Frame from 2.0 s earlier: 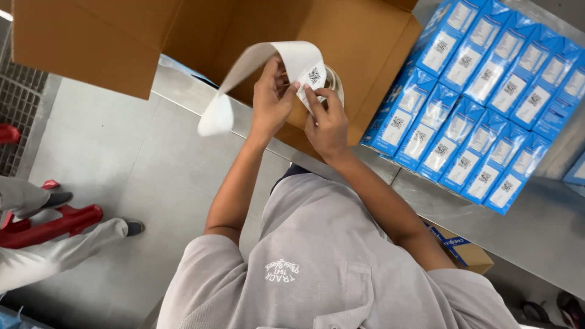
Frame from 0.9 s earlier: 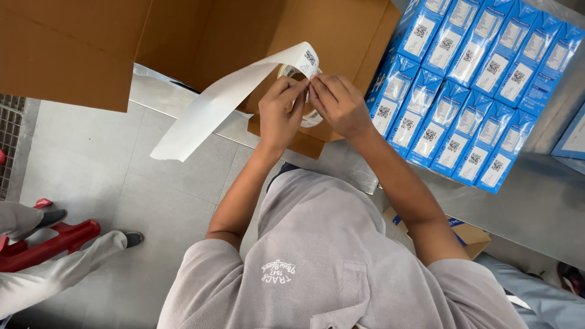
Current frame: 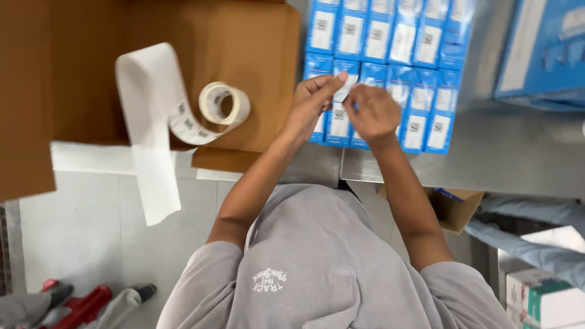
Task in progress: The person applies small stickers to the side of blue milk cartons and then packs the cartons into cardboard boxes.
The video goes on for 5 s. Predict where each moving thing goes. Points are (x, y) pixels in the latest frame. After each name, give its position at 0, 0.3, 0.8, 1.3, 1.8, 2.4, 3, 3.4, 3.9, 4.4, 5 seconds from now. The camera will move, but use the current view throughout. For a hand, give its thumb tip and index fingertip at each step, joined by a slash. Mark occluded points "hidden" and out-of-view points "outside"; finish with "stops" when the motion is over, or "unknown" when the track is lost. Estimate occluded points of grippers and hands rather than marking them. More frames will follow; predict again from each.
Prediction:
roll of white QR labels: (224, 104) (224, 104) (224, 104) (224, 104) (224, 104) (244, 72) (472, 160) (472, 174) (468, 202) (480, 196) (470, 199)
white QR sticker: (346, 87) (404, 71) (478, 30) (463, 26) (451, 33) stops
left hand: (340, 79)/(338, 92) (389, 87)/(389, 92) (461, 62)/(455, 56) (456, 47)/(446, 51) (365, 110)/(367, 109) (206, 127)/(170, 119) (289, 121)/(265, 93) (419, 196)/(462, 176) (419, 215)/(452, 182) (449, 179)/(465, 162) (460, 128)/(482, 168)
right hand: (357, 86)/(359, 91) (403, 95)/(401, 95) (463, 26)/(468, 24) (449, 15)/(476, 9) (443, 45)/(497, 14) (259, 99)/(239, 78) (474, 149)/(489, 156) (455, 170)/(462, 164) (523, 196)/(496, 188) (482, 201)/(473, 187) (482, 189)/(476, 177)

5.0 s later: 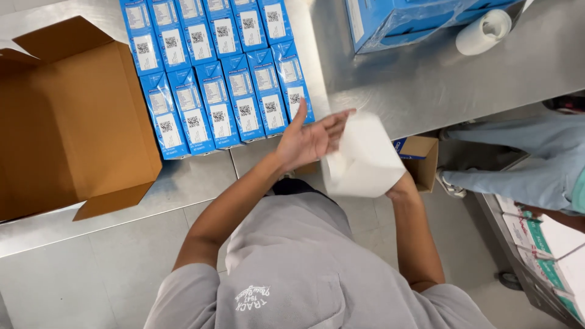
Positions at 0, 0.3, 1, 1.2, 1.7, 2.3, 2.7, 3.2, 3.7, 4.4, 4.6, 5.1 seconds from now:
roll of white QR labels: (367, 160) (360, 98) (371, 74) stops
blue milk carton: (164, 116) (164, 116) (164, 116) (164, 116) (164, 116) (178, 125) outside outside outside outside stops
blue milk carton: (141, 37) (141, 37) (141, 37) (141, 37) (141, 37) (141, 37) (141, 37) (141, 37) (141, 37) (203, 32) (190, 31) outside
left hand: (305, 102)/(349, 129) (324, 97)/(330, 101) (237, 163)/(248, 162) (172, 175)/(179, 173) (32, 217)/(26, 216) (10, 231)/outside (11, 226)/outside (52, 218)/(43, 212) (81, 215)/(70, 209) (70, 193)/(61, 192) (72, 191)/(60, 189) (59, 199)/(49, 196)
right hand: (376, 147)/(373, 137) (362, 90)/(364, 89) (315, 92)/(332, 74) (257, 113)/(267, 94) (168, 97)/(187, 70) (189, 97)/(203, 60) (77, 118)/(61, 75) (19, 90)/outside (27, 67)/(0, 46) (222, 14)/outside (221, 15)/outside (80, 79)/(59, 33)

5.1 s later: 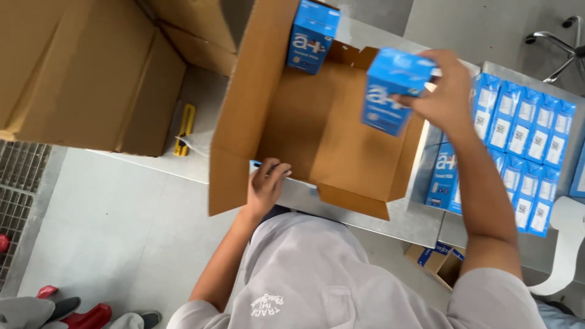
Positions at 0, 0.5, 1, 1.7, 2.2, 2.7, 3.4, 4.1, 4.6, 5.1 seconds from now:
blue milk carton: (395, 90) (302, 64) (310, 76) stops
blue milk carton: (444, 178) (444, 178) (444, 178) (463, 165) (468, 145) (317, 117) (297, 104) stops
blue milk carton: (495, 164) (495, 164) (495, 164) (495, 164) (495, 164) (495, 164) (495, 164) (452, 184) (278, 135) (292, 133)
left hand: (287, 173)/(287, 168) (283, 178)/(282, 175) (283, 184)/(281, 181) (295, 186)/(294, 182) (310, 192)/(311, 188) (301, 197)/(305, 192) (294, 203)/(293, 200) (282, 194)/(281, 190) (276, 190)/(274, 186) (284, 197)/(284, 194)
right hand: (394, 97)/(420, 59) (310, 75)/(322, 48) (414, 128)/(454, 127) (439, 176)/(478, 174) (435, 163)/(465, 151) (310, 128)/(329, 110) (463, 158)/(504, 168) (442, 201)/(466, 199) (280, 146)/(296, 134) (310, 140)/(335, 124)

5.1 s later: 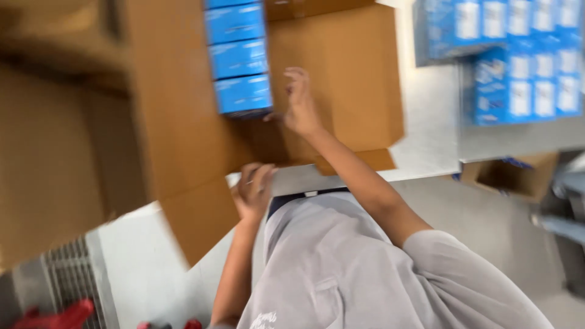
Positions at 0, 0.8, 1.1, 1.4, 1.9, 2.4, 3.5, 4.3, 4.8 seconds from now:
blue milk carton: (505, 87) (482, 65) (465, 94) (328, 130) (259, 127) (282, 144) stops
blue milk carton: (544, 84) (544, 84) (544, 84) (544, 84) (544, 84) (544, 84) (511, 95) (299, 157) (320, 154)
left hand: (272, 170)/(269, 167) (273, 176)/(270, 175) (274, 173)/(270, 169) (271, 172)/(265, 168) (277, 171)/(266, 174) (277, 176)/(265, 181) (288, 171)/(279, 171) (277, 185)/(274, 184) (303, 182)/(278, 171)
right hand: (277, 101)/(292, 73) (465, 81)/(506, 70) (457, 111)/(489, 109) (322, 150)/(341, 118) (270, 138)/(289, 118) (301, 137)/(313, 90) (502, 107)/(525, 83) (301, 172)/(308, 138) (340, 121)/(311, 139)

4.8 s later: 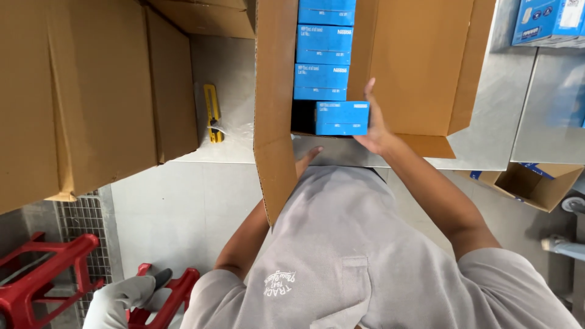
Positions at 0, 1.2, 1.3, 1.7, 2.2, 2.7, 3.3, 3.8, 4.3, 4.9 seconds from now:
blue milk carton: (342, 118) (305, 129) stops
blue milk carton: (580, 110) outside outside (462, 1) outside outside stops
blue milk carton: (547, 22) (547, 22) (547, 22) (547, 22) (547, 22) (547, 22) outside outside outside outside
left hand: (317, 146)/(291, 132) (300, 173)/(261, 159) (301, 169)/(264, 154) (299, 156)/(267, 141) (306, 172)/(284, 154) (300, 168)/(267, 146) (302, 139)/(265, 123) (303, 137)/(274, 123) (318, 143)/(296, 128) (318, 148)/(282, 125)
right hand: (371, 86)/(334, 103) outside outside (435, 38)/outside outside outside outside (430, 7)/outside (353, 20)/outside outside

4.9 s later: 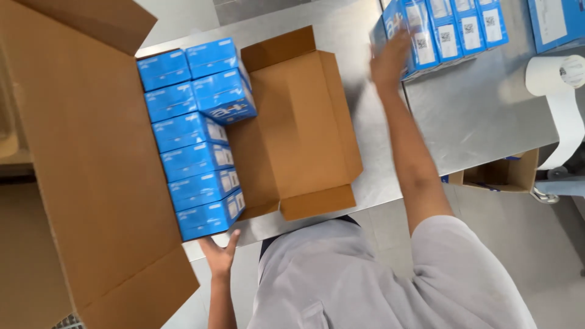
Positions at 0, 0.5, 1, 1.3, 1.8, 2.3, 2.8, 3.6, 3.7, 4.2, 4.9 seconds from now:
blue milk carton: (411, 37) (400, 33) (293, 108) (238, 135) (232, 133) (242, 142) stops
blue milk carton: (444, 31) (444, 31) (444, 31) (444, 31) (444, 31) (444, 31) (425, 48) (245, 174) (246, 172) (260, 174) (260, 174)
blue milk carton: (469, 27) (469, 27) (469, 27) (469, 27) (469, 27) (469, 27) (469, 27) (469, 27) (469, 27) (469, 27) (457, 46)
left hand: (240, 231)/(202, 219) (239, 228)/(205, 223) (238, 224)/(212, 219) (234, 233)/(219, 227) (238, 233)/(220, 223) (246, 236)/(222, 227) (250, 233)/(227, 226) (241, 230)/(220, 227) (242, 230)/(224, 227) (256, 228)/(232, 221) (263, 240)/(243, 232)
right hand: (364, 50)/(399, 29) (391, 55)/(420, 26) (300, 125)/(309, 91) (246, 149)/(259, 122) (242, 147)/(273, 107) (396, 60)/(454, 37) (414, 54)/(446, 32) (261, 179)/(269, 149) (259, 179)/(277, 142) (286, 163)/(303, 113) (437, 61)/(474, 39)

